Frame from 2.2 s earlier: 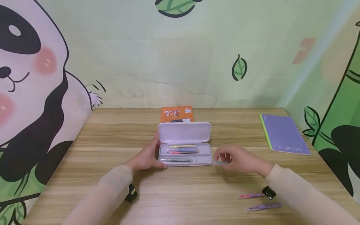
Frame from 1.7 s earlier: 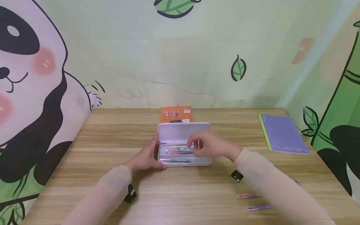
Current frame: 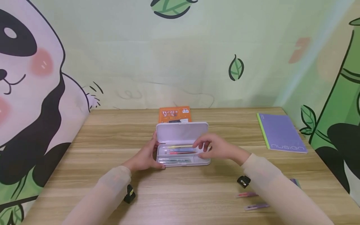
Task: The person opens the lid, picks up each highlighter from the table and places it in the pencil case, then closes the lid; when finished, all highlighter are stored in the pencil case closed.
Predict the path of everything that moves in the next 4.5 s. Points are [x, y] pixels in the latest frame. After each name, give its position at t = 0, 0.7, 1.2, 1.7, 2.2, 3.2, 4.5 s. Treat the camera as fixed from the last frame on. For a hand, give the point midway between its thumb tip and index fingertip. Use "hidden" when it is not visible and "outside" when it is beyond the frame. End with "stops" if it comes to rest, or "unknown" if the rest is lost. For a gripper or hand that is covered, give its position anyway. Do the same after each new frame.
pink highlighter: [251, 194] [251, 194] [251, 194] [251, 191] [249, 187] [208, 153] [175, 159]
right hand: [193, 149] [225, 166] [237, 180] [240, 183] [238, 182] [203, 151] [171, 151]

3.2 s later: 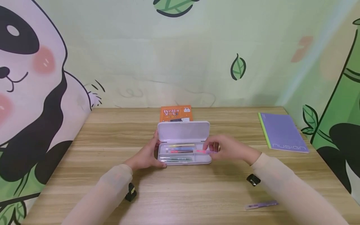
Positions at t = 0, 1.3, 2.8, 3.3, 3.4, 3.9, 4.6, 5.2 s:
pink highlighter: [210, 151] [176, 158] stops
purple highlighter: [263, 204] [263, 204] [263, 204] [263, 204] [263, 204] [259, 197] [224, 162] [192, 141]
right hand: [204, 150] [172, 150] [235, 173] [245, 191] [245, 193] [244, 191] [214, 159] [188, 140]

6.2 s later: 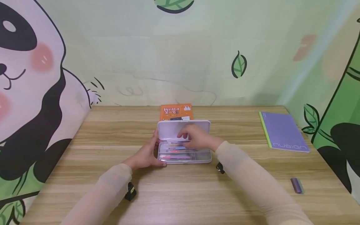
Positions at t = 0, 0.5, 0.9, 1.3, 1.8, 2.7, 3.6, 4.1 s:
white pencil case lid: [184, 130] [184, 130] [184, 130] [184, 130] [184, 130] [184, 130] [184, 138] [184, 146]
left hand: [163, 142] [163, 142] [163, 142] [163, 142] [161, 140] [165, 124] [173, 140] [174, 149]
right hand: [179, 139] [191, 138] [201, 135] [208, 135] [211, 132] [200, 121] [193, 137] [192, 148]

